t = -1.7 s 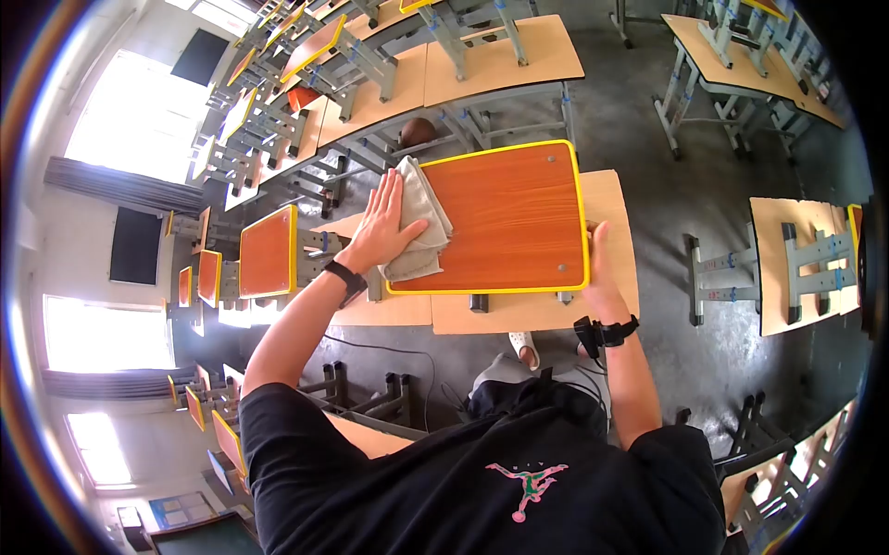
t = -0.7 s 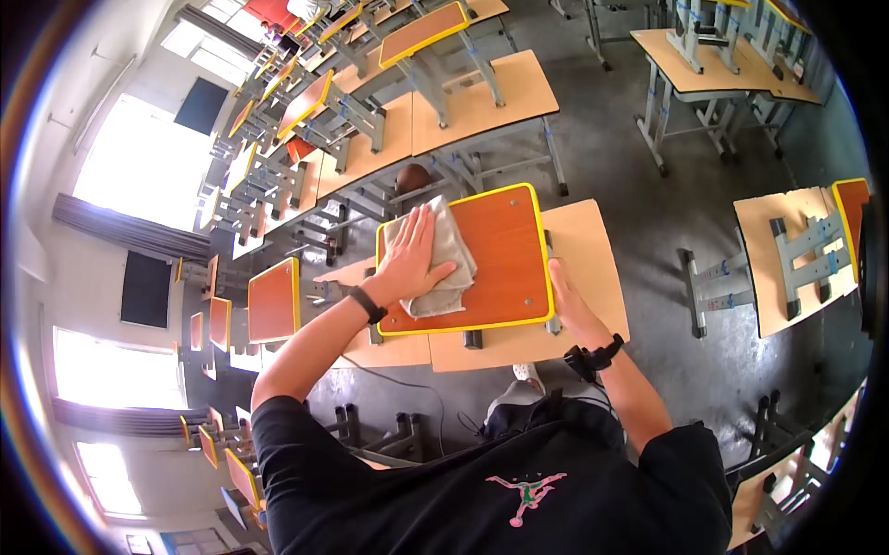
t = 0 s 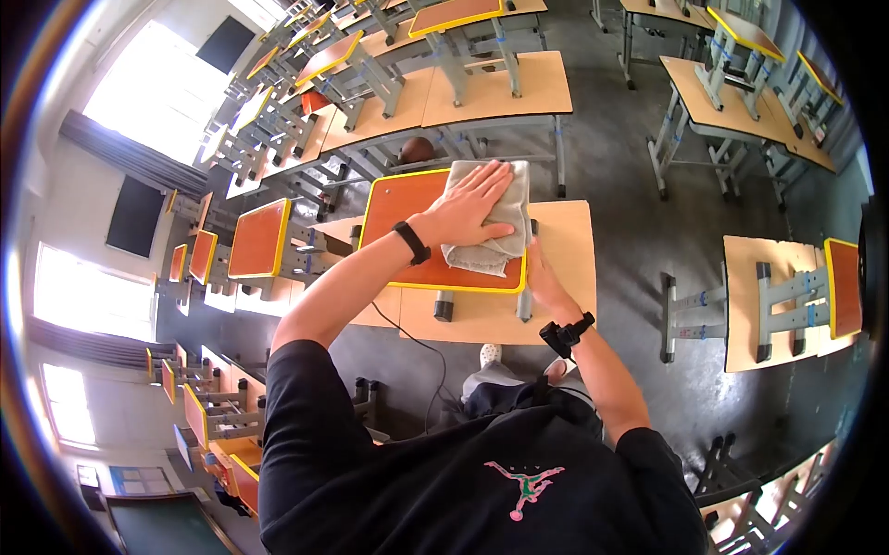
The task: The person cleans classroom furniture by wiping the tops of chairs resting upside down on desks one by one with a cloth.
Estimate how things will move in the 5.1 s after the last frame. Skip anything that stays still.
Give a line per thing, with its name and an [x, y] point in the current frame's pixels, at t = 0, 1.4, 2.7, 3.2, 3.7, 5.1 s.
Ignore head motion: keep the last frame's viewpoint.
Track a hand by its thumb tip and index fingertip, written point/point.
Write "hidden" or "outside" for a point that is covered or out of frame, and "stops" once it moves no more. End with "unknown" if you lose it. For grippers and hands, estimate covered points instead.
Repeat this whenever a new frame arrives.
light grey cleaning cloth: [488, 216] [389, 263] [509, 261] [505, 280] [418, 264] [384, 253]
left hand: [508, 229]/[511, 170] [404, 278]/[383, 227] [538, 276]/[534, 219] [536, 317]/[524, 246] [435, 281]/[401, 232] [419, 282]/[405, 235]
right hand: [529, 240]/[513, 234] [554, 248]/[549, 232] [503, 255]/[502, 241] [503, 264]/[503, 250] [504, 265]/[513, 242] [571, 344]/[572, 347]

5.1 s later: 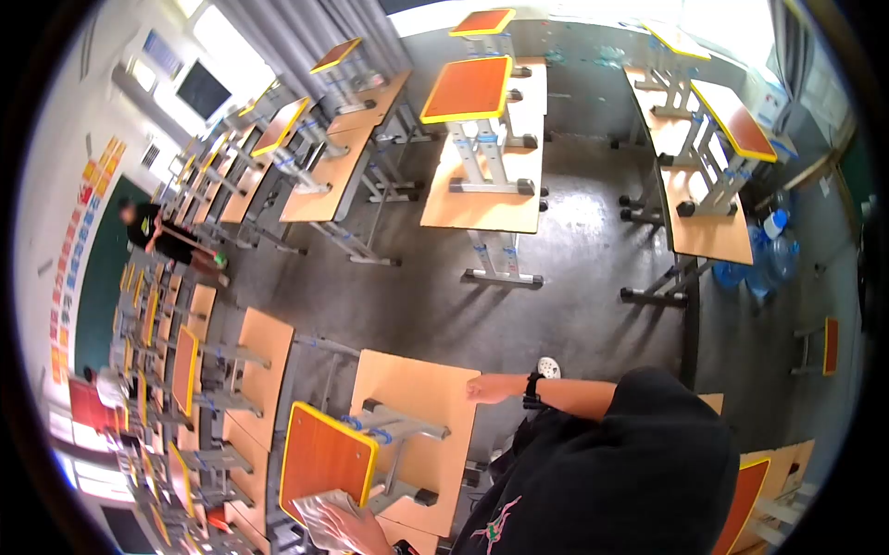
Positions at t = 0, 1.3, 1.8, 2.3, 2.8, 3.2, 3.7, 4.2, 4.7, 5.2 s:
light grey cleaning cloth: [328, 520] [504, 158] [491, 168] [517, 175] [542, 162] [532, 238] [566, 468] [607, 494] outside outside
left hand: [365, 506]/[317, 499] [506, 155]/[497, 155] [498, 171]/[485, 164] [523, 180]/[504, 176] [544, 174]/[522, 168] [550, 239]/[516, 239] [574, 453]/[554, 476] [609, 487]/[603, 505] [564, 554]/outside outside
right hand: [462, 397]/[469, 395] [635, 236]/[633, 244] [610, 200]/[610, 207] [592, 188]/[594, 194] [597, 197]/[598, 203] [572, 214]/[572, 218] [522, 331]/[521, 330] [544, 441]/[537, 437] outside/[478, 554] outside

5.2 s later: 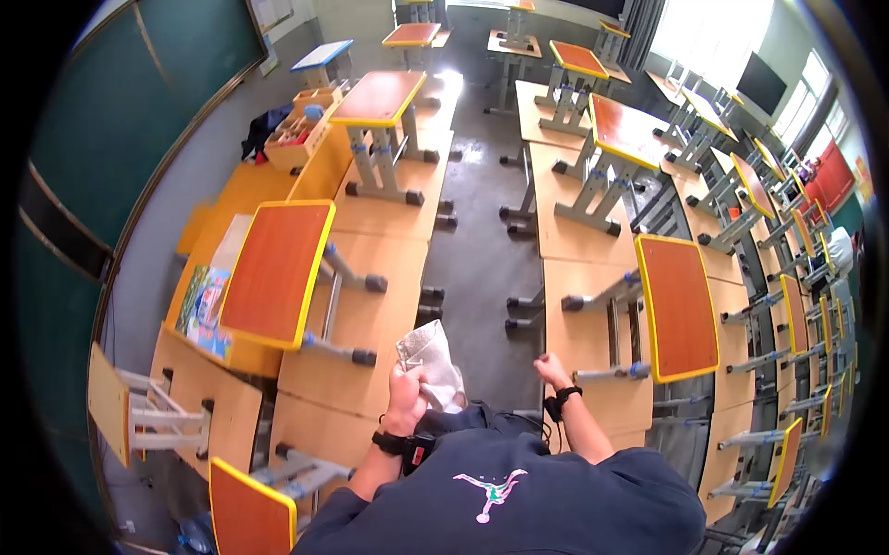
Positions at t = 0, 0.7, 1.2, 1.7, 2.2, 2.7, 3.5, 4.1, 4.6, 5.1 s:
light grey cleaning cloth: [431, 364] [461, 159] [472, 100] [476, 49] [491, 23] [513, 25] [561, 36] [610, 56] [675, 73] [700, 97]
left hand: [425, 376]/[423, 357] [459, 163]/[459, 150] [468, 104]/[466, 96] [473, 48]/[471, 44] [488, 24]/[490, 21] [505, 24]/[509, 23] [557, 34]/[564, 35] [606, 53]/[614, 58] [671, 72]/[678, 74] [680, 93]/[692, 95]
right hand: [529, 354]/[532, 354] [517, 237]/[518, 244] [501, 125]/[500, 130] [516, 101]/[518, 108] [533, 70]/[533, 73] [540, 107]/[541, 113] [549, 103]/[546, 112] [554, 121]/[548, 127] [557, 108]/[555, 112] [611, 124]/[609, 126]

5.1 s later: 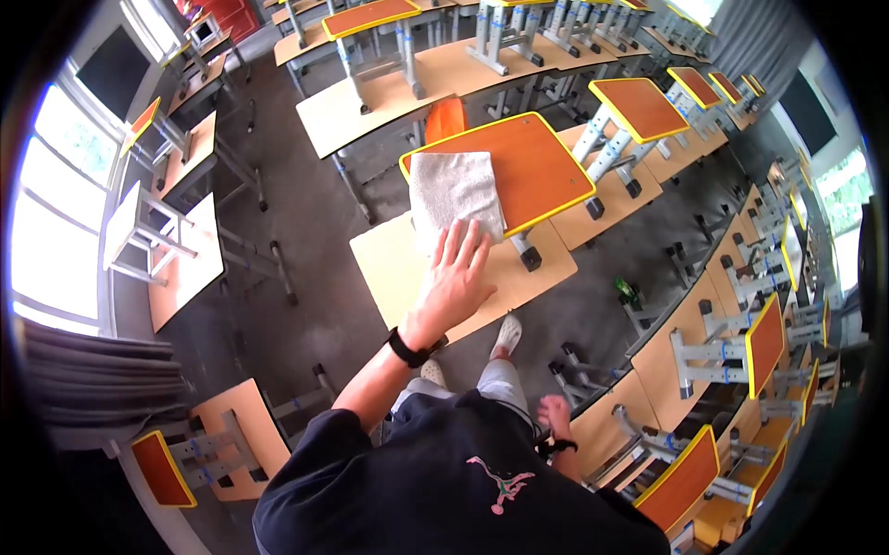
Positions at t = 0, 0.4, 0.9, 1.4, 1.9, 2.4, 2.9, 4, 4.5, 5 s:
light grey cleaning cloth: [456, 198] [467, 189] [461, 187] [517, 155] [545, 152] [552, 141] [542, 148] [515, 199] [566, 175] [536, 148]
left hand: [489, 282]/[485, 234] [483, 227]/[474, 186] [487, 199]/[461, 162] [542, 162]/[511, 133] [573, 155]/[543, 124] [552, 144]/[530, 128] [494, 250]/[430, 220] [481, 255]/[440, 231] unknown
right hand: [547, 396]/[544, 396] [606, 187]/[598, 188] [572, 172]/[550, 171] [572, 178]/[551, 177] [572, 179]/[550, 177] [608, 140]/[604, 121] [523, 162]/[518, 121] [515, 248]/[488, 201] [573, 208]/[550, 163] [530, 164]/[510, 123]

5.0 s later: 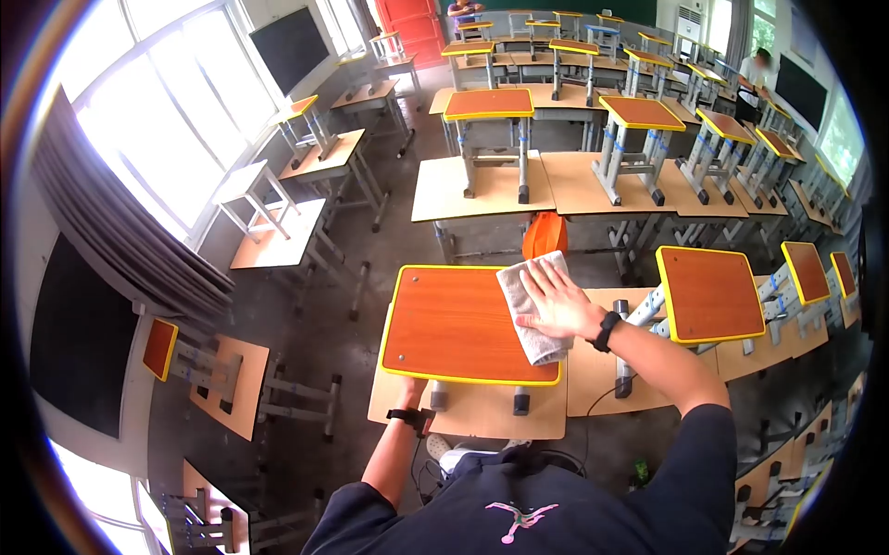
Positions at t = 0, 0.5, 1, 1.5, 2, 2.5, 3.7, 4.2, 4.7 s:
light grey cleaning cloth: [539, 307] [535, 304] [499, 306] [429, 318] [436, 350] [541, 345] [520, 306] [527, 360] [417, 332]
right hand: [518, 321]/[527, 270] [511, 311]/[523, 263] [463, 318]/[481, 270] [400, 333]/[419, 285] [407, 373]/[435, 327] [517, 344]/[548, 302] [499, 316]/[513, 275] [506, 380]/[526, 343] [395, 346]/[405, 307]

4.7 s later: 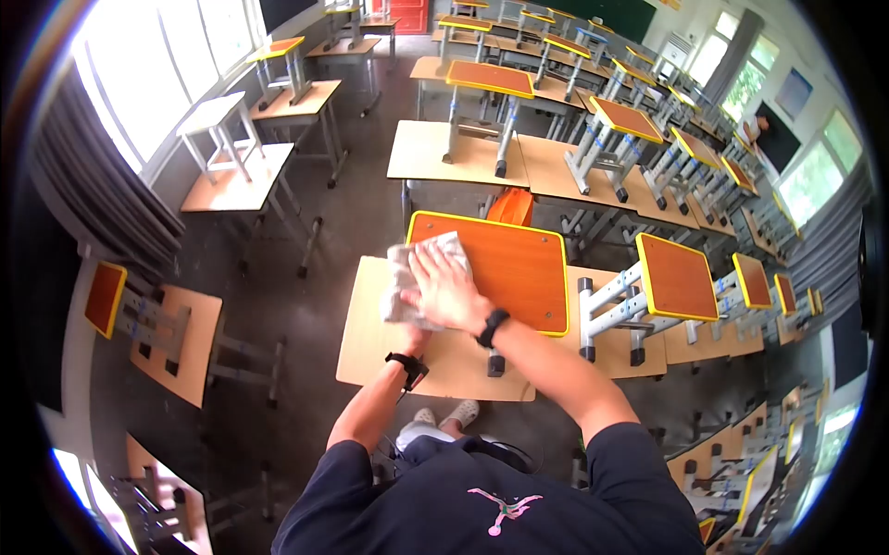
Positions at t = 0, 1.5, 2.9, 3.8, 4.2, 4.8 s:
light grey cleaning cloth: [428, 280] [661, 374] [711, 311] [651, 257] [683, 267] [702, 295]
left hand: [435, 302]/[427, 288] [421, 301]/[417, 288] [631, 325]/[627, 305] unknown
right hand: [404, 294]/[416, 253] [680, 381]/[660, 355] [716, 331]/[709, 317] [643, 278]/[644, 236] [676, 282]/[675, 246] [700, 311]/[701, 279]

